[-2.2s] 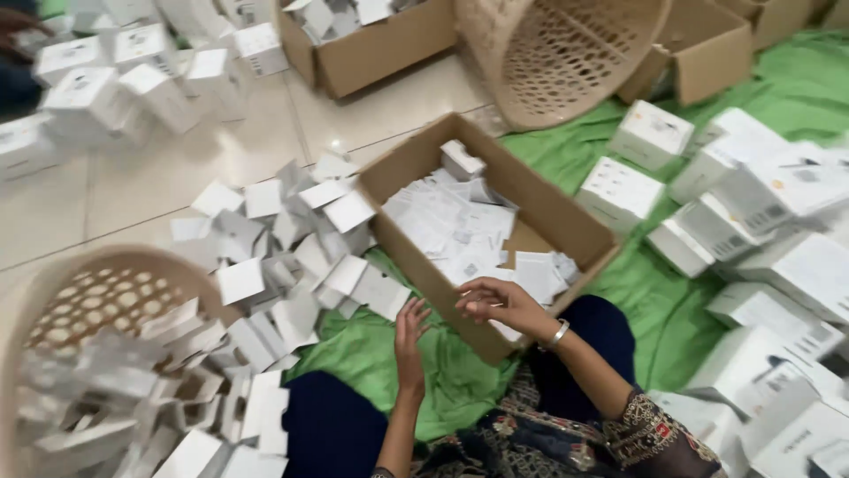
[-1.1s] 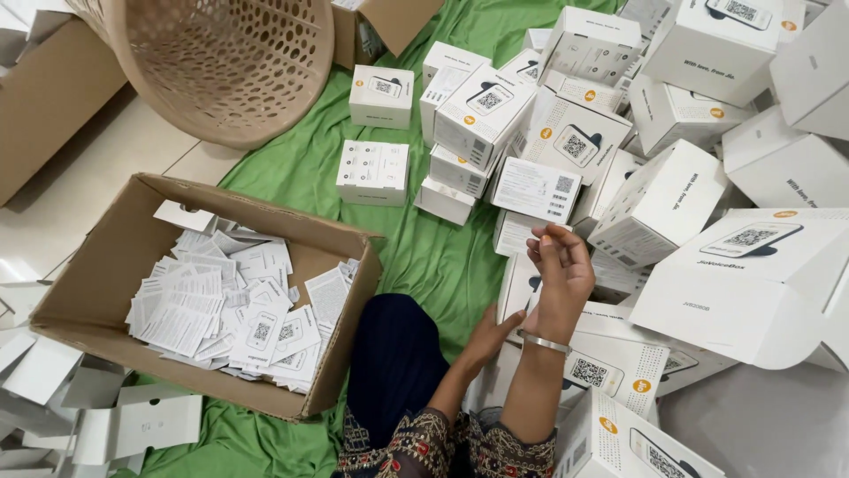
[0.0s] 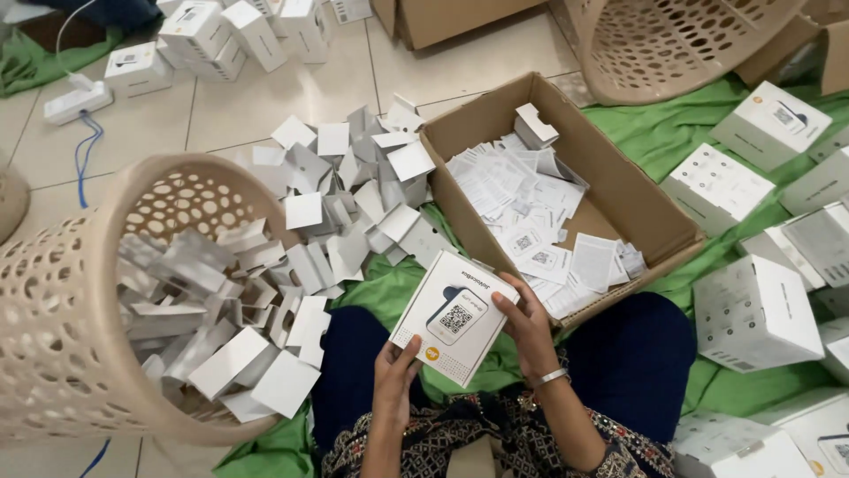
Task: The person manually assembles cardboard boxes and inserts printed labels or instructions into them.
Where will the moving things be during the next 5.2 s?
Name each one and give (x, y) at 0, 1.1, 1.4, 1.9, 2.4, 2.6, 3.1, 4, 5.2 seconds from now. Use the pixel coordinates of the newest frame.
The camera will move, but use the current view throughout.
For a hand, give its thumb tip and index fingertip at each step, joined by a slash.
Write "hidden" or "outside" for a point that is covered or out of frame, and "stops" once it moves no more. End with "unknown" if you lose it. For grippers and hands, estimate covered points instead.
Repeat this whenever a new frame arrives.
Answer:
white product box with QR code lid: (455, 316) (425, 325) (451, 309) (461, 318) (418, 299) (411, 292) (396, 266) stops
bunch of printed leaflets with QR card: hidden hidden hidden hidden hidden hidden hidden (506, 216) (531, 204)
left hand: (415, 337)/(416, 331) (362, 311)/(348, 294) (404, 296)/(369, 267) (428, 334)/(411, 298) (384, 274)/(387, 277) (385, 269)/(358, 262) (517, 209)/(509, 192) (485, 202)/(471, 199) (468, 197)/(476, 200)
right hand: (496, 297)/(500, 277) (466, 329)/(480, 311) (497, 302)/(491, 303) (496, 331)/(477, 324) (432, 373)/(429, 331) (444, 364)/(436, 338) (511, 239)/(533, 225) (507, 232)/(516, 221) (551, 197)/(543, 200)

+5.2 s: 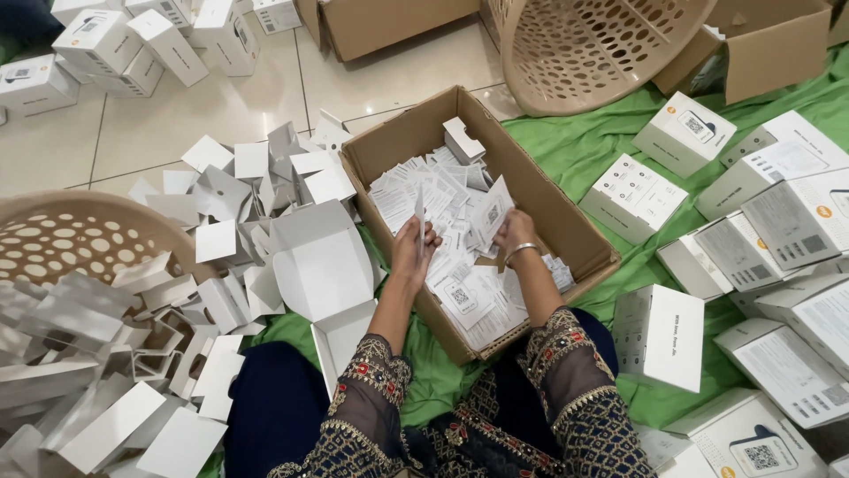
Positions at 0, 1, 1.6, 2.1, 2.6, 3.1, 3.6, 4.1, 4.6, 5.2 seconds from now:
bunch of printed leaflets with QR card: (490, 214) (421, 246) (420, 245) (423, 243) (428, 243) (427, 244) (428, 241) (428, 238) (432, 236) (438, 236)
left hand: (418, 215)/(427, 218) (411, 221)/(429, 212) (378, 218)/(421, 213) (390, 212)/(423, 215) (406, 217)/(433, 215) (403, 219)/(433, 216) (406, 218)/(431, 211) (404, 216)/(429, 207) (408, 215)/(432, 211) (420, 216)/(438, 217)
right hand: (509, 206)/(501, 210) (464, 305)/(469, 280) (497, 202)/(507, 179) (475, 246)/(500, 205) (466, 273)/(461, 245) (465, 257)/(468, 251) (460, 228)/(454, 202) (471, 217)/(478, 207) (480, 212)/(487, 205) (477, 211)/(482, 210)

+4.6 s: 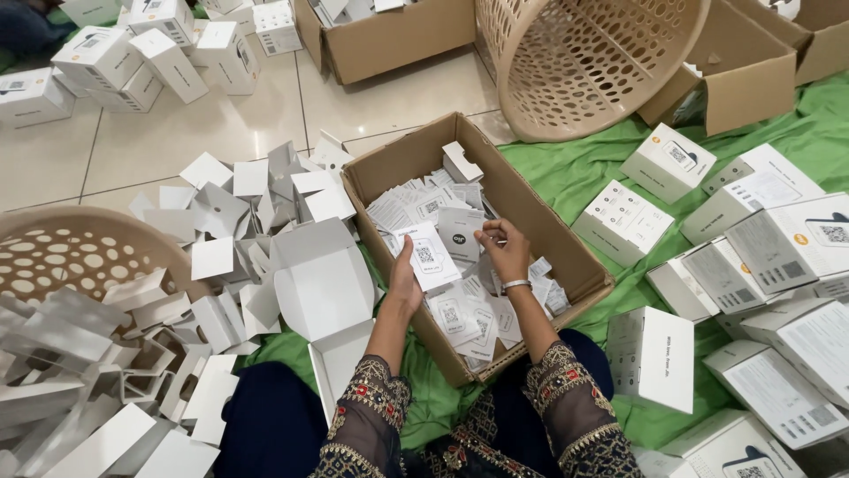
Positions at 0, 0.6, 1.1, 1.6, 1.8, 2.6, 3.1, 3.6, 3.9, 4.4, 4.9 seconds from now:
bunch of printed leaflets with QR card: (428, 256) (434, 257) (436, 254) (437, 256) (439, 257) (448, 265) (448, 257) (361, 366) (367, 369) (364, 364) (358, 365)
left hand: (406, 236)/(429, 232) (417, 237)/(434, 238) (417, 237)/(432, 238) (425, 238)/(437, 236) (427, 239)/(437, 235) (444, 244)/(443, 235) (433, 243)/(438, 234) (351, 352)/(345, 330) (363, 356)/(356, 337) (356, 351)/(356, 342) (346, 346)/(360, 349)
right hand: (476, 234)/(483, 227) (474, 233)/(479, 232) (465, 237)/(466, 231) (475, 275)/(487, 260) (478, 301)/(484, 289) (523, 259)/(523, 261) (485, 240)/(491, 236) (377, 328)/(381, 323) (384, 342)/(389, 333) (382, 353)/(384, 341) (375, 354)/(377, 342)

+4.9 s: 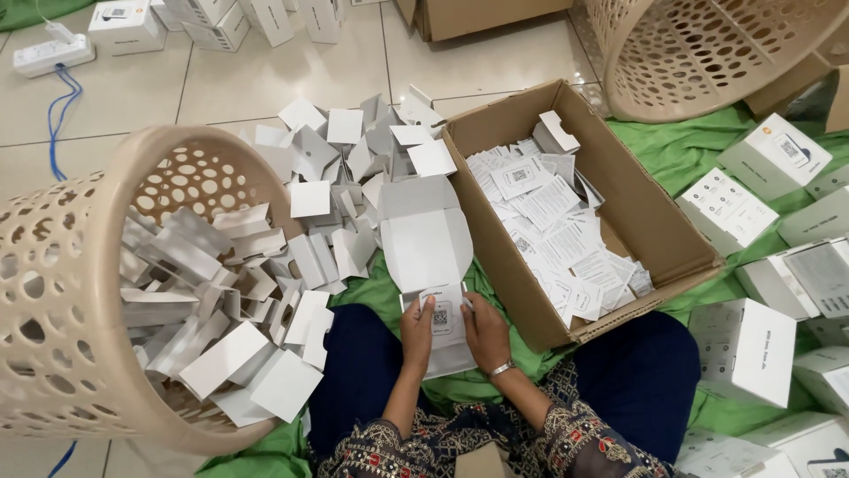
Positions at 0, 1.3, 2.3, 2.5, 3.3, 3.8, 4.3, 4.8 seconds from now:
bunch of printed leaflets with QR card: (442, 316) (448, 333) (446, 331) (445, 330) (450, 344) (450, 344) (450, 344) hidden
folded white cardboard insert with notch: (348, 252) (348, 252) (350, 244) (339, 229) (430, 280) (351, 296) (422, 278) (455, 326)
folded white cardboard insert with notch: (313, 259) (313, 259) (313, 259) (311, 227) (373, 272) (316, 290) (308, 263) (326, 260)
left hand: (430, 297)/(440, 302) (431, 306)/(416, 281) (352, 272)/(351, 264) (342, 259)/(346, 252) (461, 318)/(449, 297) (311, 306)/(290, 296) (323, 275)/(291, 264) (430, 318)/(429, 300)
right hand: (464, 306)/(466, 296) (451, 312)/(461, 284) (439, 358)/(434, 350) (438, 357)/(433, 349) (442, 279)/(444, 256) (364, 288)/(371, 260) (454, 267)/(455, 242) (450, 321)/(447, 286)

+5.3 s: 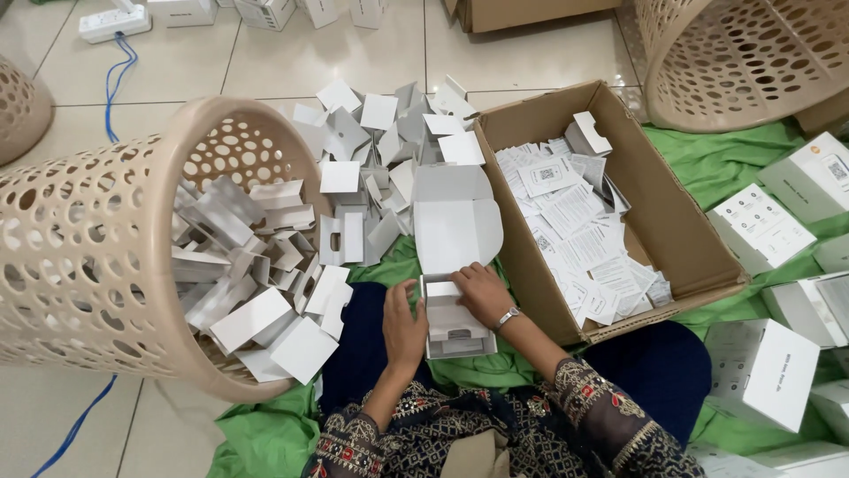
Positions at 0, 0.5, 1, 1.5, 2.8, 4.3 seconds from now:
folded white cardboard insert with notch: (454, 316) (456, 292) (470, 307) stops
small folded white cardboard insert: (588, 134) (588, 134) (588, 134) (561, 142) (560, 226) (560, 226)
white cardboard tray insert with hole: (460, 149) (460, 149) (460, 149) (460, 149) (472, 105) (480, 289)
left hand: (422, 300)/(413, 283) (454, 311)/(455, 303) (568, 227)/(570, 209) (554, 253)/(562, 241) (583, 245)/(581, 238) (447, 264)/(420, 242)
right hand: (458, 302)/(451, 280) (457, 331)/(462, 325) (567, 203)/(567, 198) (555, 167)/(555, 156) (488, 147)/(478, 89) (501, 268)/(494, 264)

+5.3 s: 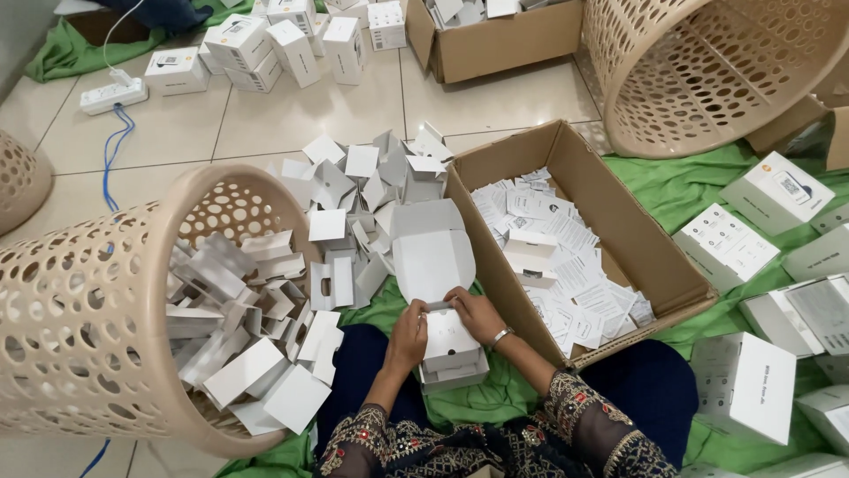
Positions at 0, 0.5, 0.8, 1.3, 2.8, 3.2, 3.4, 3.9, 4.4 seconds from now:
white product box with QR code lid: (442, 295) (442, 295) (442, 295) (430, 292) (440, 335) (441, 345) (449, 348) (445, 356) (444, 346)
white cardboard tray insert with hole: (450, 340) (440, 329) (441, 329) (438, 340) (434, 362) (434, 362) hidden hidden hidden
left hand: (423, 316)/(424, 309) (414, 300)/(419, 293) (415, 299)/(421, 295) (415, 303)/(404, 299) (389, 308)/(401, 291) (387, 310)/(414, 301) (408, 320)/(416, 303) (418, 319)/(401, 308) (418, 329)/(404, 321)
right hand: (453, 301)/(448, 298) (445, 289)/(441, 294) (444, 288)/(441, 294) (442, 363)/(437, 296) (479, 310)/(470, 291) (481, 301)/(469, 305) (483, 300)/(469, 310) (462, 326)/(473, 312) (451, 330)/(471, 312)

